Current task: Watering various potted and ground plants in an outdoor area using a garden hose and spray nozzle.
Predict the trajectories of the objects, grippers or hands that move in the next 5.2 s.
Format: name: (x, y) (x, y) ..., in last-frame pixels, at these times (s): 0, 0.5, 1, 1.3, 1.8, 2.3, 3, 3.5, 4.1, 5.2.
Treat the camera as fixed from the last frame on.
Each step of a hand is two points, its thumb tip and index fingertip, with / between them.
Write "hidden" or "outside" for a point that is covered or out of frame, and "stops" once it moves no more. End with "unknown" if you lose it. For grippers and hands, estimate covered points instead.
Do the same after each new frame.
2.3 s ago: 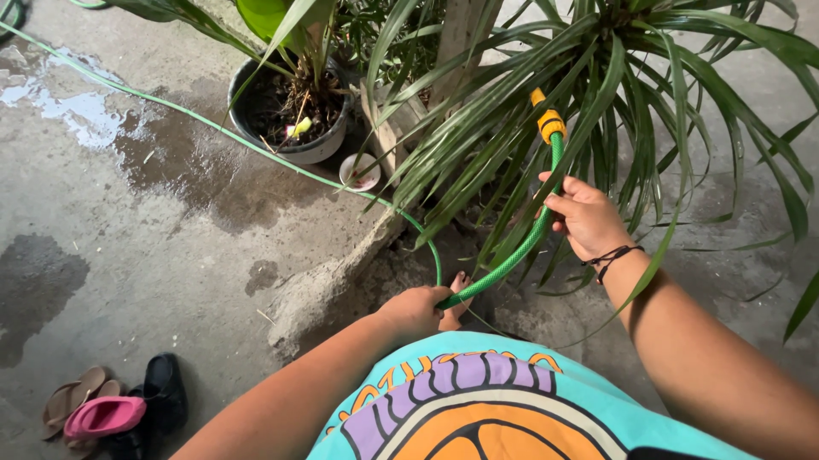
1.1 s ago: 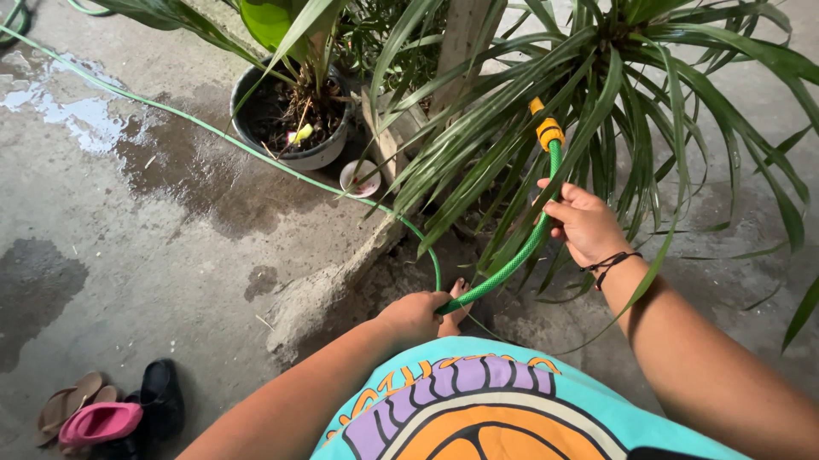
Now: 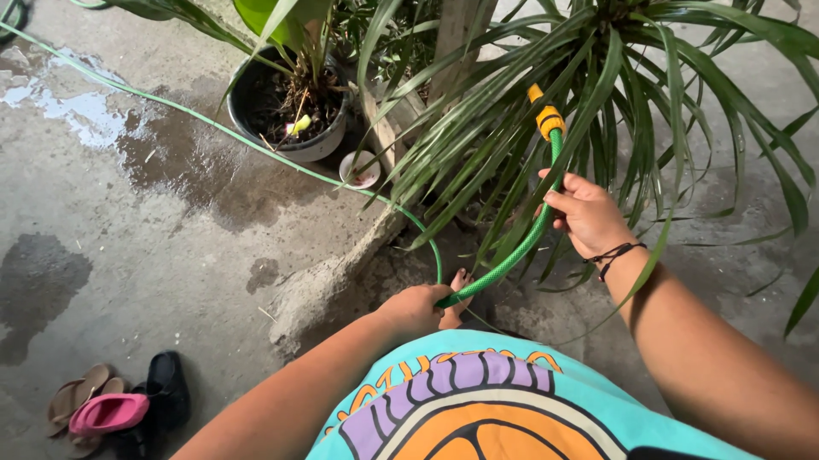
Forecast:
green garden hose with orange spray nozzle: (549, 120) (553, 121) (553, 121) (553, 121) (553, 120) (554, 121) (552, 121) (562, 116) (579, 114) (745, 92)
left hand: (449, 319)/(455, 301) (444, 319)/(452, 306) (443, 317)/(449, 306) (446, 317)/(451, 305) (443, 316)/(449, 306) (442, 316)/(449, 305) (451, 317)/(451, 305) (454, 323)/(459, 311) (505, 318)/(506, 309) (665, 303)/(662, 300)
right hand: (549, 195)/(540, 178) (553, 196)/(544, 179) (552, 195)/(543, 178) (552, 196)/(542, 178) (552, 196)/(542, 179) (552, 196)/(543, 179) (551, 196)/(542, 181) (560, 203)/(553, 184) (598, 206)/(586, 181) (818, 179)/(786, 182)

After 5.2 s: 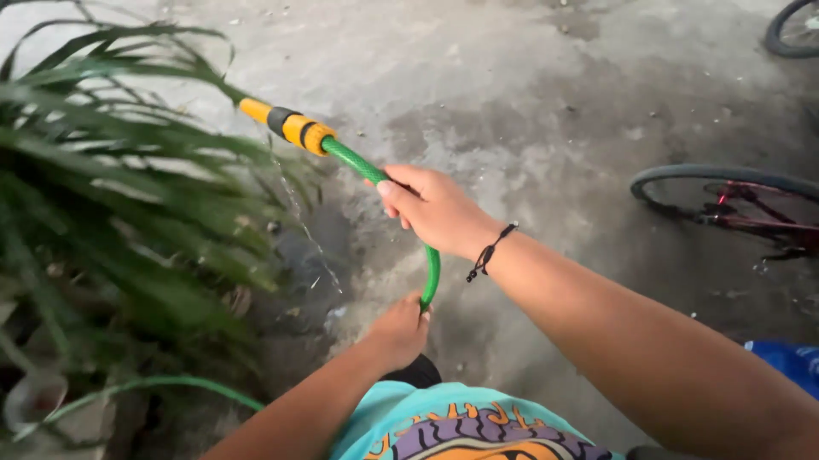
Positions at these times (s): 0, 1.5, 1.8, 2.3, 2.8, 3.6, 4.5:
green garden hose with orange spray nozzle: (301, 130) (250, 42) (239, 42) (225, 63) (141, 447) outside outside
left hand: (424, 314)/(424, 308) (410, 148)/(408, 144) (406, 136)/(401, 140) (405, 146)/(401, 154) (372, 303)/(366, 311) outside outside
right hand: (383, 189)/(375, 197) (326, 40)/(317, 53) (316, 40)/(305, 52) (296, 57)/(287, 71) (214, 364)/(209, 383) outside outside

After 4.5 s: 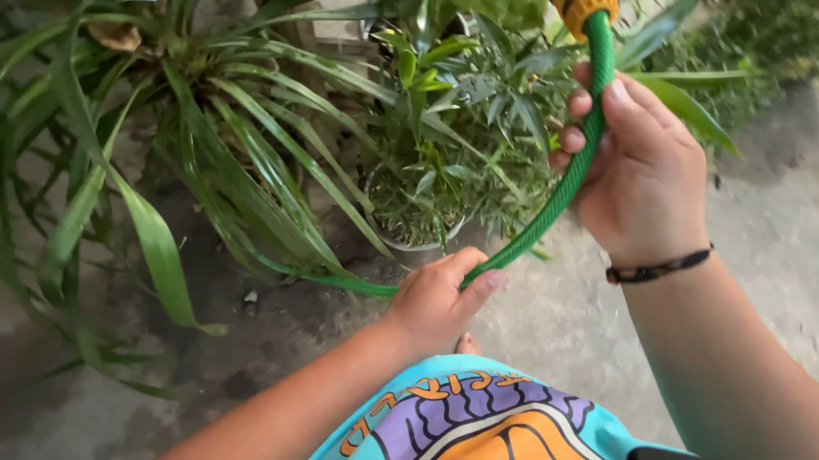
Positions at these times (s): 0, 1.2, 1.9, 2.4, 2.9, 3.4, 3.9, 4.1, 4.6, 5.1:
green garden hose with orange spray nozzle: (589, 10) outside outside outside outside outside (454, 6) (457, 21) (425, 7) outside
left hand: (499, 278)/(486, 273) (417, 223)/(418, 219) (399, 206)/(401, 205) (377, 194)/(382, 200) (382, 192)/(384, 199) (397, 203)/(395, 215) (418, 219)/(414, 230) (422, 226)/(417, 240) (400, 215)/(395, 231) (335, 204)/(345, 237)
right hand: (621, 88)/(588, 69) (427, 112)/(413, 84) (398, 104)/(395, 65) (364, 92)/(359, 51) (373, 93)/(373, 48) (398, 104)/(398, 64) (429, 127)/(433, 93) (433, 137)/(439, 102) (402, 123)/(412, 86) (321, 128)/(333, 65)

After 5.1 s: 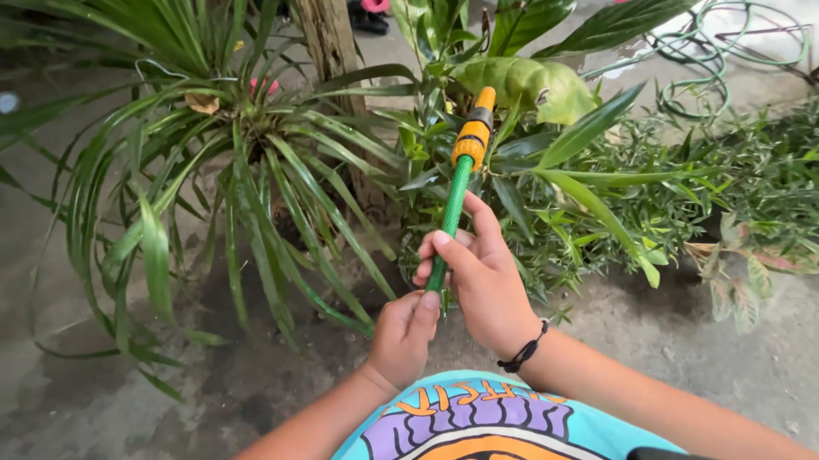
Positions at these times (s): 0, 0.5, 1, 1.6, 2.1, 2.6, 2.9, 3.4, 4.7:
green garden hose with orange spray nozzle: (473, 135) (442, 131) (472, 145) (680, 162) (707, 252) (631, 261) (617, 274) (621, 294) (604, 302)
left hand: (432, 297)/(433, 327) (385, 290)/(387, 324) (449, 323)/(446, 334) (606, 418)/(590, 394) (602, 434)/(623, 414) (589, 420)/(590, 436) (566, 433)/(556, 443) (557, 444)/(554, 447) (550, 452)/(535, 454)
right hand: (441, 240)/(456, 192) (402, 242)/(416, 183) (491, 179)/(470, 192) (717, 177)/(642, 208) (736, 263)/(684, 277) (653, 254)/(624, 275) (643, 265)/(601, 288) (638, 271)/(601, 291) (594, 271)/(586, 296)

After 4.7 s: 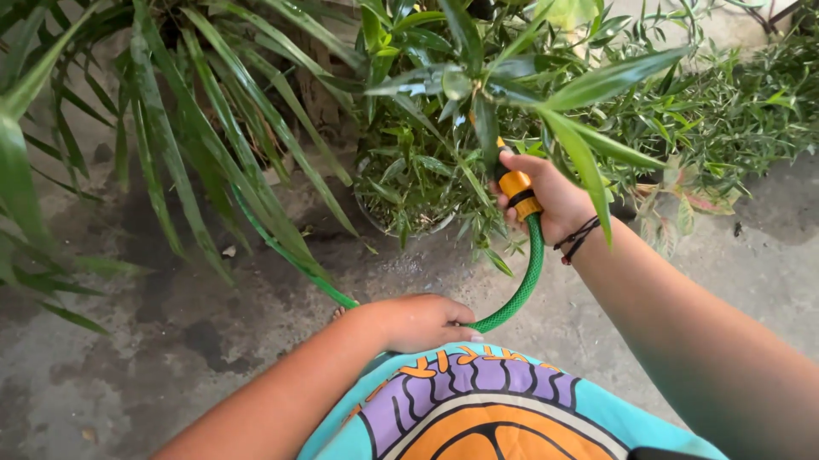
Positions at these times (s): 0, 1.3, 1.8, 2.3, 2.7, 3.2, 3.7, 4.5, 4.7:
green garden hose with orange spray nozzle: (516, 187) (523, 194) (506, 163) (431, 197) (431, 197) (428, 198) (432, 196) (428, 188) (425, 191)
left hand: (476, 340)/(464, 343) (478, 346)/(467, 352) (475, 318)/(466, 321) (441, 247)/(450, 262) (434, 243)/(437, 263) (427, 242)/(429, 266) (430, 239)/(428, 262) (429, 233)/(417, 251) (427, 236)/(420, 256)
right hand: (504, 155)/(498, 184) (529, 161)/(492, 179) (508, 131)/(478, 147) (438, 170)/(417, 177) (422, 171)/(419, 183) (432, 170)/(428, 179) (434, 161)/(432, 171) (428, 149)/(425, 164) (426, 140)/(419, 159)

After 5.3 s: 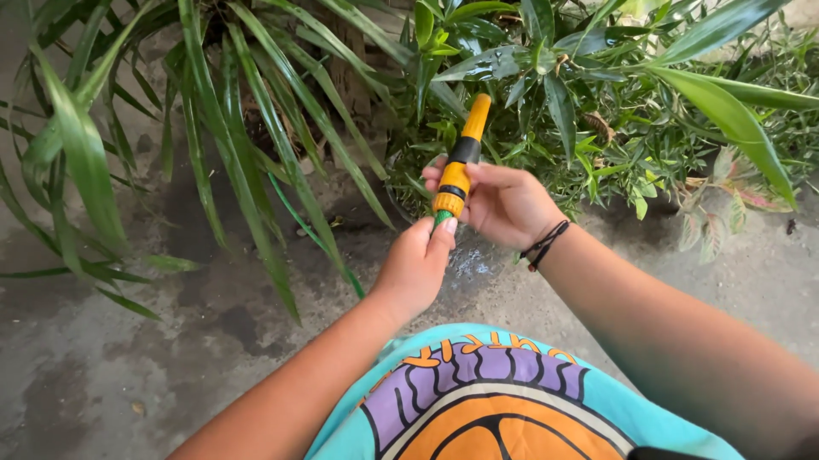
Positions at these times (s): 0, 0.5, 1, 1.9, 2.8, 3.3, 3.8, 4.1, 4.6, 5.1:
green garden hose with orange spray nozzle: (454, 179) (449, 180) (451, 189) (417, 125) (392, 176) (395, 196) (480, 139) (553, 99) (565, 97) (592, 75)
left hand: (450, 223)/(447, 247) (445, 223)/(439, 241) (445, 231)/(442, 255) (400, 167)/(414, 186) (379, 242)/(398, 242) (400, 254)/(414, 257) (421, 317)/(410, 306) (413, 325)/(390, 316) (434, 341)/(403, 331) (463, 328)/(429, 330)
right hand: (471, 163)/(440, 160) (456, 165)/(441, 168) (465, 150)/(458, 161) (431, 172)/(409, 190) (411, 209)/(399, 227) (403, 236)/(394, 243) (492, 205)/(471, 212) (576, 151)/(548, 169) (604, 137)/(565, 145) (662, 107)/(598, 119)

